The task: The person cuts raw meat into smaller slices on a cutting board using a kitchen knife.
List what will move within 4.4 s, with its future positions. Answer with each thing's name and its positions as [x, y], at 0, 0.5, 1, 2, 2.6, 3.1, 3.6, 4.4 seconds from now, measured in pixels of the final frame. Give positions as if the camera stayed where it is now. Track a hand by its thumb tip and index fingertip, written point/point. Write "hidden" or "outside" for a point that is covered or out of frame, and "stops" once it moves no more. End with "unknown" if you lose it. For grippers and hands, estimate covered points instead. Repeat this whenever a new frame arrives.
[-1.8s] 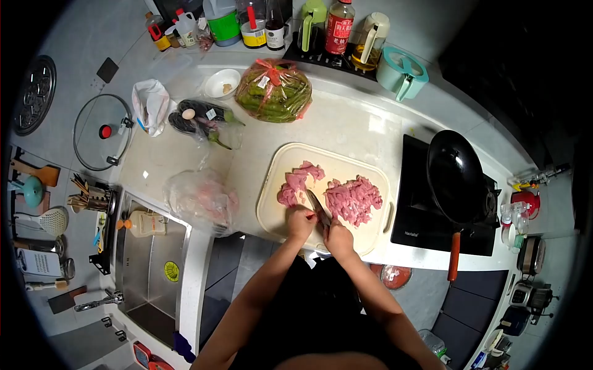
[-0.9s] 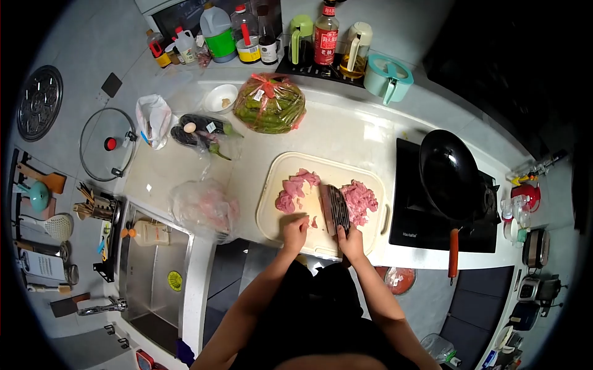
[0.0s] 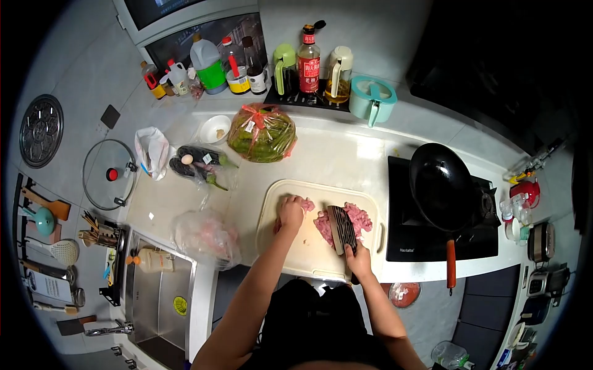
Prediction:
kitchen cleaver with dark blade: [341, 229] [325, 237] [327, 238] [310, 238] [315, 241] [318, 232] [303, 232] [303, 233]
raw pink meat slice: hidden [287, 209] [310, 242] [308, 246] [310, 248] [308, 247] stops
left hand: [297, 203]/[300, 198] [291, 207]/[291, 206] [309, 251]/[310, 247] [310, 247]/[309, 245] [306, 247]/[306, 245] stops
right hand: [347, 246]/[352, 242] [333, 251]/[337, 248] [335, 254]/[341, 252] [326, 257]/[332, 255] [326, 257]/[334, 255] [325, 247]/[333, 251] [311, 248]/[318, 249] [312, 249]/[319, 250]

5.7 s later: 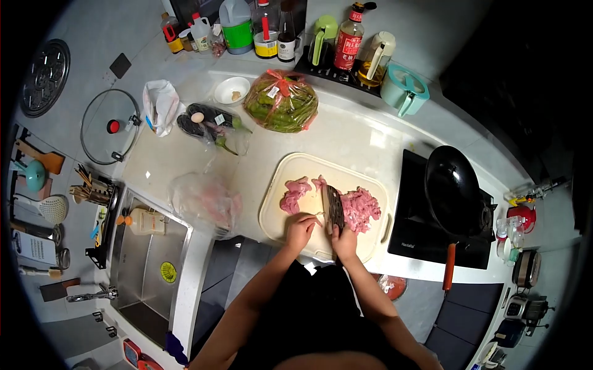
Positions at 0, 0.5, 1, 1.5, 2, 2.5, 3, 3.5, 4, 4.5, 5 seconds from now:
kitchen cleaver with dark blade: [333, 208] [329, 216] [347, 216] [329, 218] [336, 214] [328, 223] [331, 217] [319, 212] [327, 225] [323, 227] [333, 217]
raw pink meat slice: [319, 182] [319, 182] [321, 181] [292, 197] [318, 221] [318, 222] [318, 225] [318, 225] [314, 224] [312, 225] hidden
left hand: [314, 223]/[316, 222] [300, 210]/[301, 207] [322, 184]/[322, 182] [294, 197]/[297, 194] [321, 239]/[324, 235] [316, 224]/[316, 222] [314, 228]/[317, 227] [315, 227]/[316, 225] [311, 225]/[311, 224] stops
right hand: [335, 225]/[340, 228] [335, 235]/[342, 235] [350, 236]/[352, 235] [333, 235]/[337, 238] [341, 232]/[344, 229] [333, 239]/[341, 240] [337, 235]/[344, 238] [326, 232]/[333, 234] [335, 243]/[342, 239] [332, 245]/[337, 238] [336, 235]/[342, 237]

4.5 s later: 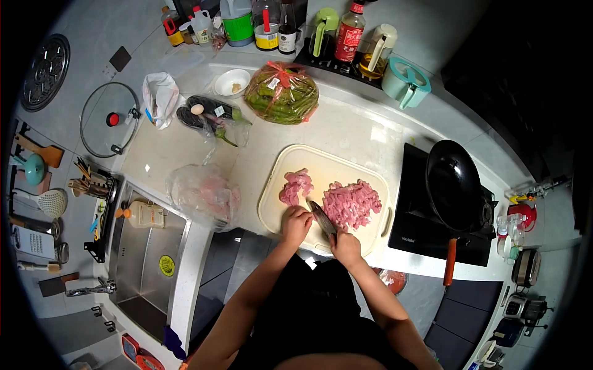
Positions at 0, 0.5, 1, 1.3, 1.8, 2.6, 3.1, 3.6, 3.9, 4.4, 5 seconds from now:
kitchen cleaver with dark blade: [323, 219] [333, 209] [338, 212] [342, 209] [334, 212] [314, 197] [323, 212] [323, 212] [318, 207] [317, 213] [332, 212]
raw pink meat slice: hidden hidden hidden [305, 181] [314, 212] [312, 212] [313, 215] [313, 215] [313, 214] hidden hidden
left hand: [310, 218]/[310, 217] [308, 219]/[309, 217] [310, 193]/[312, 188] [308, 185]/[309, 179] [313, 220]/[314, 216] [312, 217]/[313, 214] [312, 217]/[312, 215] [311, 216]/[312, 214] [310, 215]/[311, 213] [301, 212]/[302, 210] [296, 195]/[293, 195]
right hand: [332, 237]/[337, 231] [336, 227]/[342, 230] [343, 231]/[350, 230] [345, 228]/[349, 229] [338, 230]/[344, 231] [319, 217]/[327, 220] [330, 231]/[339, 230] [330, 231]/[338, 232] [324, 226]/[332, 227] [325, 230]/[333, 231] [337, 230]/[343, 232]

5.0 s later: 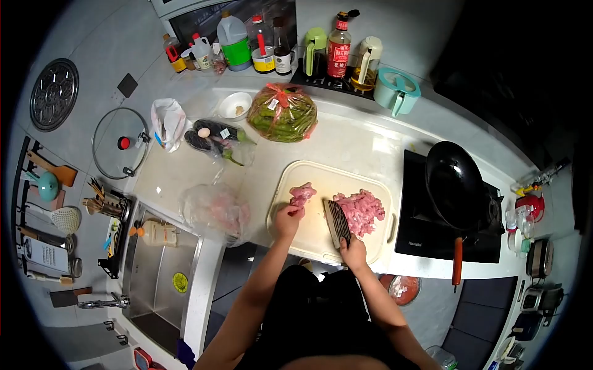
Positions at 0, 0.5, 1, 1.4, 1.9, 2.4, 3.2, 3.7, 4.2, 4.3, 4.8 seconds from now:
kitchen cleaver with dark blade: [336, 222] [339, 220] [337, 221] [334, 221] [331, 203] [325, 224] [330, 214] [321, 213] [331, 216] [329, 220] [319, 207]
long raw pink meat slice: [296, 212] [294, 198] [316, 216] [315, 216] [313, 213] [313, 214] [316, 214] [315, 217] [318, 223] stops
left hand: [300, 208]/[299, 209] [299, 194]/[298, 194] [322, 240]/[326, 235] [318, 231]/[319, 229] [319, 231]/[319, 230] [316, 230]/[317, 228] [315, 222]/[316, 220] [317, 221]/[317, 219] [324, 247]/[324, 244] [317, 231]/[316, 229] [317, 222]/[317, 220]
right hand: [342, 238]/[348, 240] [345, 236]/[351, 237] [343, 238]/[349, 237] [341, 238]/[348, 238] [332, 220]/[338, 225] [330, 241]/[337, 243] [337, 233]/[344, 235] [327, 230]/[334, 232] [338, 234]/[345, 235] [337, 237]/[344, 237] [324, 226]/[332, 228]

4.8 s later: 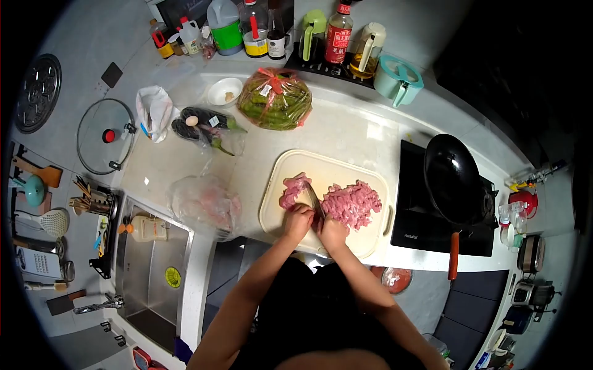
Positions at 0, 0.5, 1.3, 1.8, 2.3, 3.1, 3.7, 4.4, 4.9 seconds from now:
kitchen cleaver with dark blade: [314, 200] [324, 218] [326, 220] [312, 213] [317, 221] [323, 210] [332, 213] [327, 212] [314, 199]
raw pink meat slice: hidden hidden hidden hidden hidden [288, 202] [305, 210] [312, 212] [312, 211]
left hand: [312, 215]/[312, 213] [313, 222]/[313, 220] [309, 224]/[309, 223] [312, 224]/[313, 223] [290, 207]/[287, 204] [291, 202]/[291, 197] [311, 215]/[307, 209] [315, 224]/[315, 222] [311, 218]/[314, 215]
right hand: [320, 220]/[328, 222] [331, 235]/[339, 234] [335, 235]/[342, 234] [325, 231]/[331, 231] [327, 238]/[335, 236] [328, 232]/[336, 226] [337, 233]/[343, 223] [334, 233]/[342, 227] [320, 222]/[329, 218]

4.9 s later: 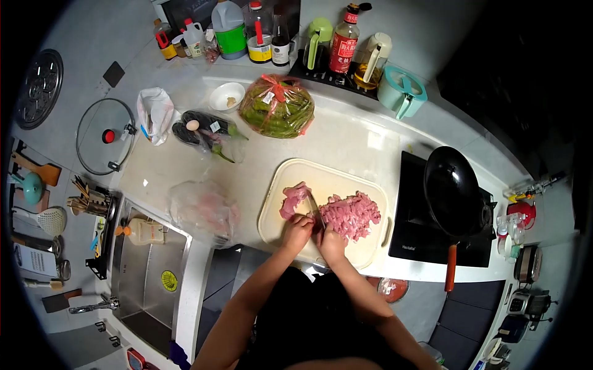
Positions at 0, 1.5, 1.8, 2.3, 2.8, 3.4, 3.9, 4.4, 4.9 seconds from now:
kitchen cleaver with dark blade: [314, 210] [325, 217] [314, 223] [324, 211] [328, 224] [332, 224] [322, 229] [325, 211] [319, 229]
raw pink meat slice: hidden hidden hidden hidden [288, 208] [311, 226] [314, 233] stops
left hand: [310, 228]/[313, 225] [302, 227]/[302, 224] [304, 226]/[304, 224] [311, 231]/[311, 230] [292, 214]/[292, 210] [316, 244]/[317, 238] [310, 232]/[311, 230] stops
right hand: [319, 232]/[328, 229] [332, 238]/[339, 232] [326, 241]/[333, 236] [328, 230]/[335, 227] [334, 242]/[341, 240] [335, 244]/[340, 237] [330, 248]/[338, 244] [328, 232]/[335, 228] [328, 249]/[336, 244]

